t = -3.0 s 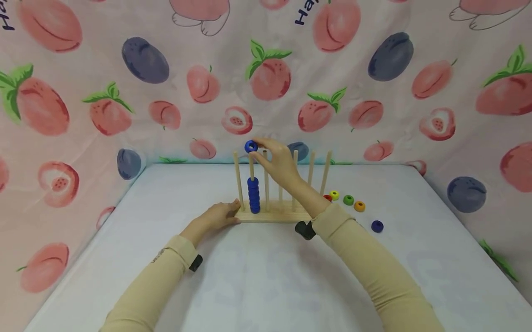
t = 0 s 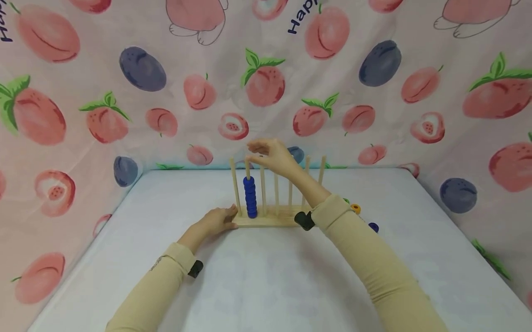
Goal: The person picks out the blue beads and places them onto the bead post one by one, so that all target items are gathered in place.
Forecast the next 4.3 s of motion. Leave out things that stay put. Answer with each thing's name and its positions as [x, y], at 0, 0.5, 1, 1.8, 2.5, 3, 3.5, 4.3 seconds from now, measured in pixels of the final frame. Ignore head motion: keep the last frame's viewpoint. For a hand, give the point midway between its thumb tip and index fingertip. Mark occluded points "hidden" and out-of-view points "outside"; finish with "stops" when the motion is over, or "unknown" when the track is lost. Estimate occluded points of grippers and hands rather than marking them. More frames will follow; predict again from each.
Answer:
right hand: [249, 153] [253, 147] [261, 152] [276, 158] [294, 173] [311, 179] [323, 184] [334, 189]

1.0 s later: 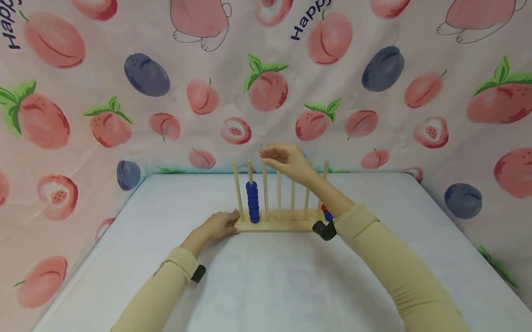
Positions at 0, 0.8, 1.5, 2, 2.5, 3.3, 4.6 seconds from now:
right hand: [264, 157] [279, 162] [297, 177] [314, 184] [326, 189] [337, 194] [337, 207]

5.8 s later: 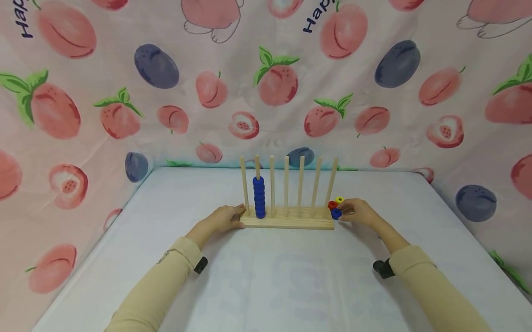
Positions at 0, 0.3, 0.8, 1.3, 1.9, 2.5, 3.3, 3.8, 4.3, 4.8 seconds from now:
blue wooden bead: [336, 214] [336, 213] [336, 214] [336, 213] [336, 211] [336, 213] [329, 221] [307, 221] [294, 216] [280, 209]
right hand: [339, 215] [339, 214] [338, 215] [337, 215] [338, 213] [336, 215] [329, 222] [308, 221] [293, 216] [281, 210]

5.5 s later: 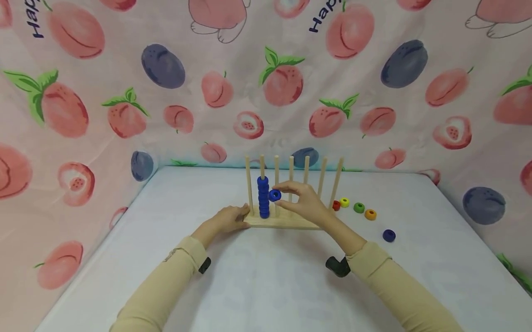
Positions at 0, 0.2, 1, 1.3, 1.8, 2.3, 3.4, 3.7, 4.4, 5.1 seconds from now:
blue wooden bead: [274, 196] [275, 194] [272, 185] [270, 180] [267, 173] [262, 165] [263, 159] [265, 154] [267, 148] [264, 148]
right hand: [275, 196] [276, 194] [273, 185] [271, 180] [268, 172] [263, 166] [264, 159] [266, 154] [267, 147] [264, 148]

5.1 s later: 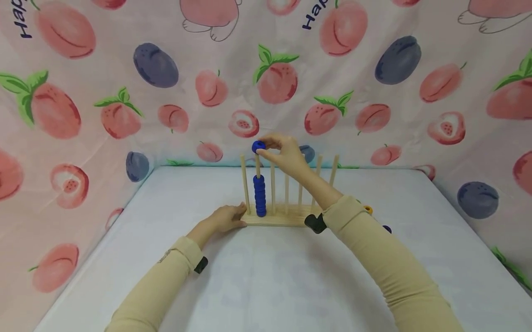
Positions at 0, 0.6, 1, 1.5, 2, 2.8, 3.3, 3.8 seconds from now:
blue wooden bead: [258, 147] [258, 148] [257, 150] [257, 152] [258, 172] stops
right hand: [259, 147] [259, 149] [258, 150] [256, 152] [257, 153] [257, 152] [260, 153] [270, 154]

